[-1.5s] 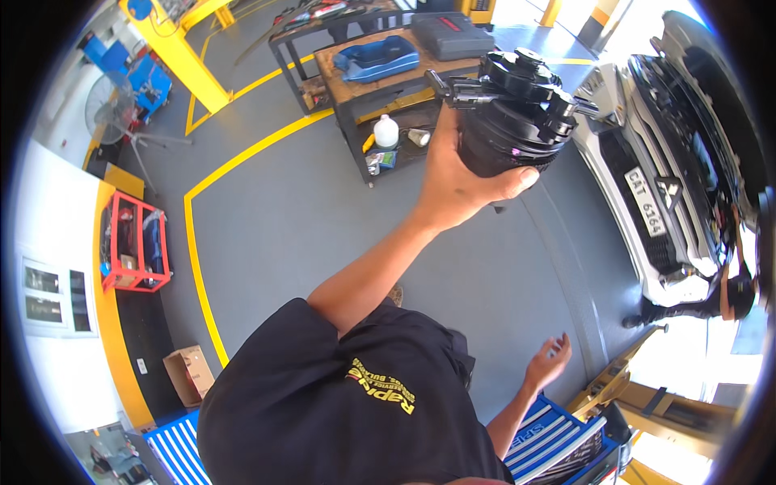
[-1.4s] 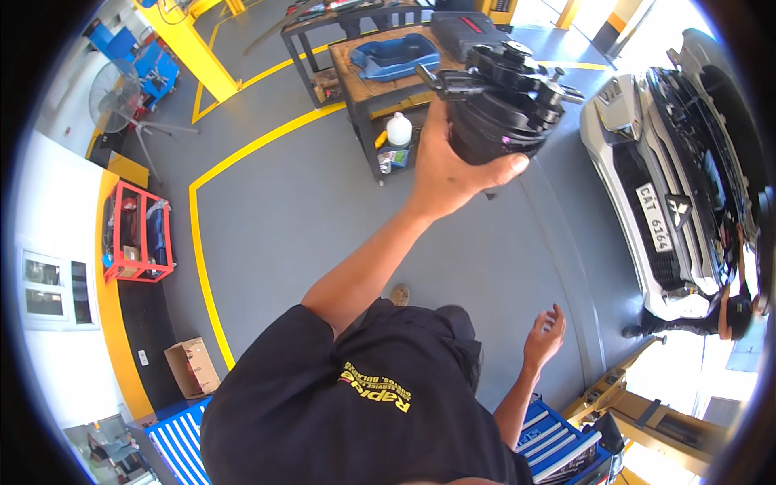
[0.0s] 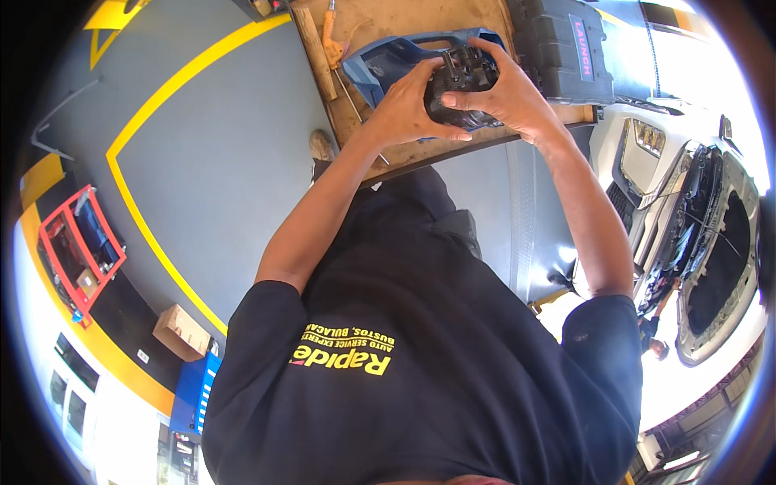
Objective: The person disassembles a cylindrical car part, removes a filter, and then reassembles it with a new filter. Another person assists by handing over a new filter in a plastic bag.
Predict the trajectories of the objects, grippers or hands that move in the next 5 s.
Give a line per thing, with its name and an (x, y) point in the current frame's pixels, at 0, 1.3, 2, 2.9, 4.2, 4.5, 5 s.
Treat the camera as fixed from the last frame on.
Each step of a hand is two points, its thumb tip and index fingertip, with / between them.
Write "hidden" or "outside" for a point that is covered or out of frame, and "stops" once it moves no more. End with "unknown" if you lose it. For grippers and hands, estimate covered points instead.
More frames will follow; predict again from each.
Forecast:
black filter housing bowl: (445, 102) (446, 114) (444, 112) (436, 91) (459, 84) (463, 94) (456, 88)
black housing cap with fittings: (468, 73) (464, 92) (466, 90) (498, 71) (487, 3) (491, 15) (501, 17)
cream cylindrical filter element: hidden hidden hidden (452, 84) (459, 75) (466, 80) (476, 82)
left hand: (466, 140)/(447, 64) (461, 137)/(449, 78) (461, 139)/(450, 78) (459, 116)/(445, 57) (490, 118)/(425, 35) (494, 120)/(437, 44) (478, 122)/(442, 45)
right hand: (443, 103)/(469, 50) (445, 112)/(472, 86) (446, 113)/(472, 85) (506, 58)/(488, 54) (472, 10)/outside (483, 14)/outside (482, 118)/(477, 48)

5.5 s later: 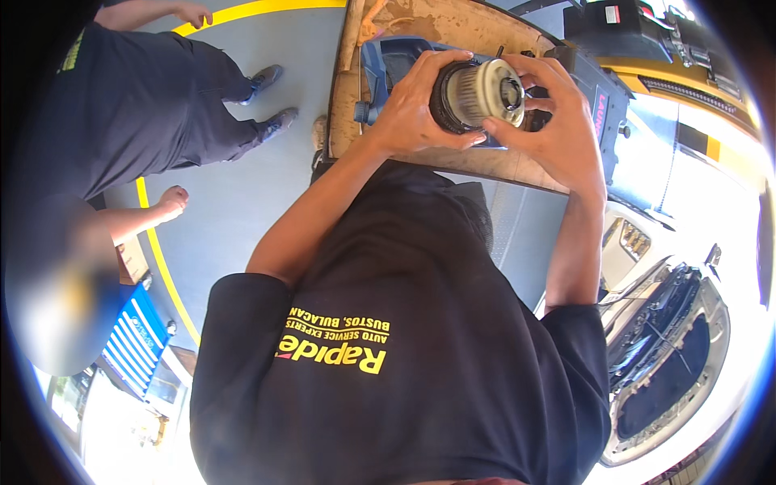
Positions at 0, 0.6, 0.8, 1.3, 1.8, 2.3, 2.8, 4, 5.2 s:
black filter housing bowl: (453, 99) (461, 92) (459, 93) (461, 101) (464, 105) (466, 110) (462, 113) (446, 107) (422, 103)
cream cylindrical filter element: (487, 95) (511, 86) (511, 90) (523, 92) (549, 95) (564, 103) (564, 105) (546, 89) (482, 109)
left hand: (476, 137)/(469, 55) (485, 134)/(475, 48) (482, 137)/(474, 50) (478, 143)/(469, 57) (474, 152)/(467, 56) (475, 162)/(462, 61) (470, 164)/(457, 64) (460, 156)/(434, 57) (445, 154)/(393, 49)
right hand: (488, 119)/(505, 63) (525, 115)/(532, 58) (527, 129)/(534, 55) (532, 137)/(555, 60) (573, 143)/(571, 64) (599, 152)/(577, 80) (596, 155)/(578, 87) (577, 111)/(560, 79) (471, 127)/(492, 87)

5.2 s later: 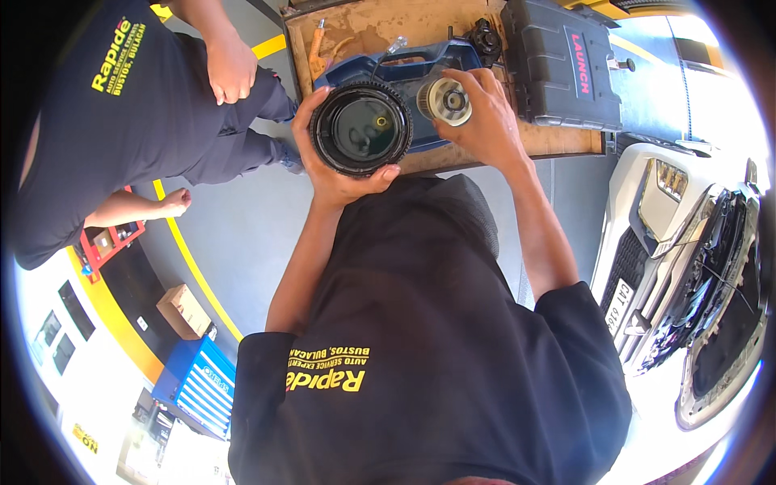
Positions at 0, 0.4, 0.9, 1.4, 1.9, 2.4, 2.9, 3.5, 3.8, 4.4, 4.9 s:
black filter housing bowl: (360, 129) (350, 126) (353, 129) (362, 136) (342, 125) (383, 128) (419, 107) (453, 114) (429, 138) (438, 146) (441, 114)
cream cylindrical filter element: (445, 101) (423, 106) (437, 25) (434, 25) (417, 114) hidden hidden hidden hidden hidden hidden
left hand: (403, 168)/(314, 90) (394, 165)/(302, 90) (396, 169)/(309, 92) (402, 181)/(320, 102) (382, 165)/(294, 87) (419, 179)/(348, 82) (453, 164)/(384, 56) (455, 156)/(408, 64) (425, 188)/(390, 89) (445, 210)/(417, 100) (461, 169)/(413, 82)
right hand: (442, 123)/(445, 74) (421, 127)/(419, 83) (426, 34)/(448, 1) (425, 39)/(438, 1) (417, 132)/(416, 92) (422, 42)/(391, 43) (458, 146)/(434, 56) (446, 181)/(453, 65) (425, 194)/(438, 88) (434, 197)/(442, 101) (448, 156)/(436, 82)

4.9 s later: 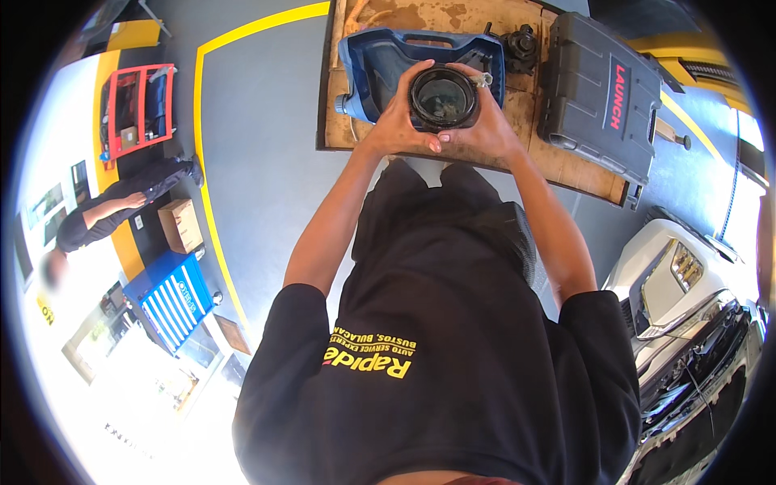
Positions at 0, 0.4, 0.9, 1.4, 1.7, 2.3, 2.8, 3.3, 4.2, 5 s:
black filter housing bowl: (443, 98) (444, 98) (488, 77) (489, 70) (489, 70) (489, 69) (485, 68) stops
cream cylindrical filter element: hidden hidden (427, 100) (432, 98) (436, 98) (418, 71) (405, 35) (403, 36) (426, 95) (433, 100)
left hand: (445, 158)/(428, 63) (448, 157)/(428, 62) (421, 127)/(402, 62) (437, 113)/(434, 66) (436, 120)/(442, 71) (428, 83)/(422, 41) (392, 20)/outside (382, 22)/(409, 2) (430, 116)/(439, 83) (441, 120)/(438, 77)
right hand: (435, 140)/(449, 68) (436, 136)/(449, 67) (463, 106)/(509, 55) (458, 91)/(510, 53) (458, 88)/(510, 52) (458, 86)/(512, 53) (453, 89)/(507, 50) (453, 89)/(507, 51) (448, 92)/(501, 51) (444, 92)/(502, 50)

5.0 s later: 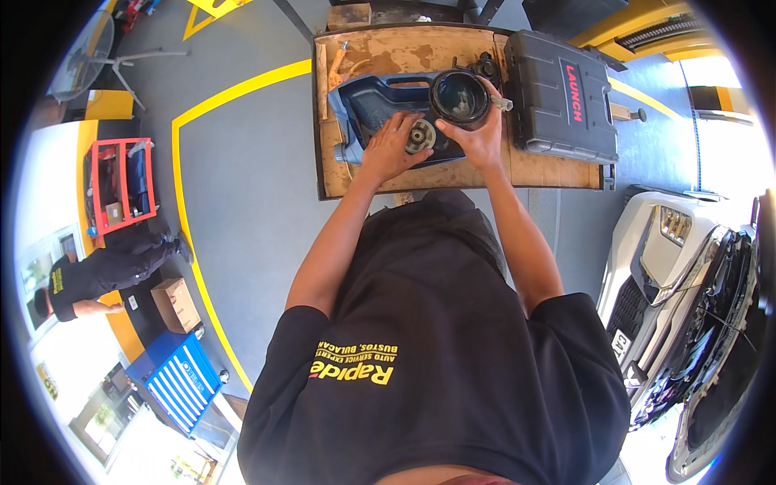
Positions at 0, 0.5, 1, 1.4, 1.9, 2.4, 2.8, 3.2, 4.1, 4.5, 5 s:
black filter housing bowl: (461, 98) (463, 105) (473, 110) (475, 108) (480, 108) (474, 101) (467, 107) (468, 107) (464, 112) (465, 118) (460, 124)
cream cylindrical filter element: (420, 136) (419, 135) (413, 124) (416, 119) (416, 125) stops
left hand: (430, 153)/(420, 114) (426, 155)/(420, 113) (421, 129)/(406, 105) (421, 118)/(404, 101) (423, 144)/(417, 105) (420, 137)/(409, 110) (421, 135)/(413, 111) (420, 134)/(413, 109) (422, 138)/(413, 111) stops
right hand: (434, 123)/(474, 77) (438, 128)/(479, 85) (447, 133)/(490, 91) (449, 130)/(494, 88) (453, 129)/(498, 89) (447, 124)/(488, 82) (442, 130)/(482, 87) (444, 130)/(484, 88) (441, 134)/(483, 91) (440, 143)/(482, 94) (435, 150)/(481, 100)

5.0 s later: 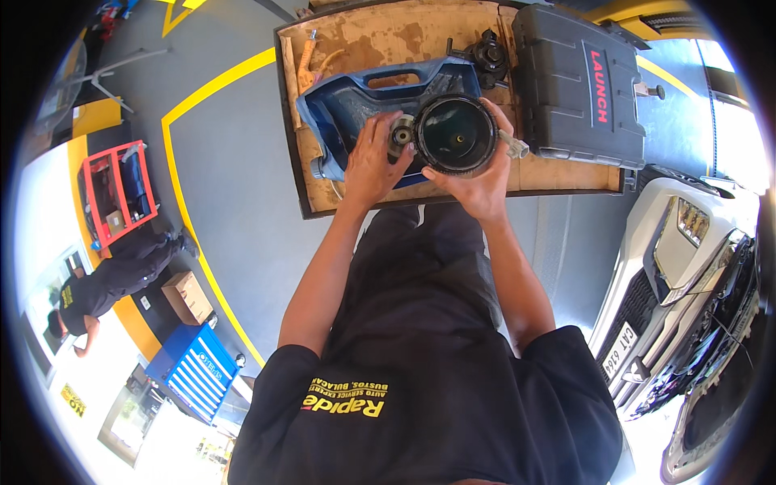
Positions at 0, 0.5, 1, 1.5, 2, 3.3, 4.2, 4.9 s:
black filter housing bowl: (456, 135) (451, 138) (448, 133) (431, 142) (435, 138) (432, 124) stops
left hand: (409, 148)/(400, 113) (407, 149)/(400, 113) (412, 155)/(398, 111) (446, 179)/(407, 100) (453, 174)/(407, 101) (461, 162)/(408, 90) (456, 160)/(400, 86) (453, 155)/(401, 87)
right hand: (424, 170)/(482, 101) (417, 175)/(478, 103) (418, 170)/(478, 99) (409, 195)/(456, 99) (436, 214)/(456, 129) (414, 179)/(444, 131) (412, 179)/(439, 136) (420, 182)/(446, 139)

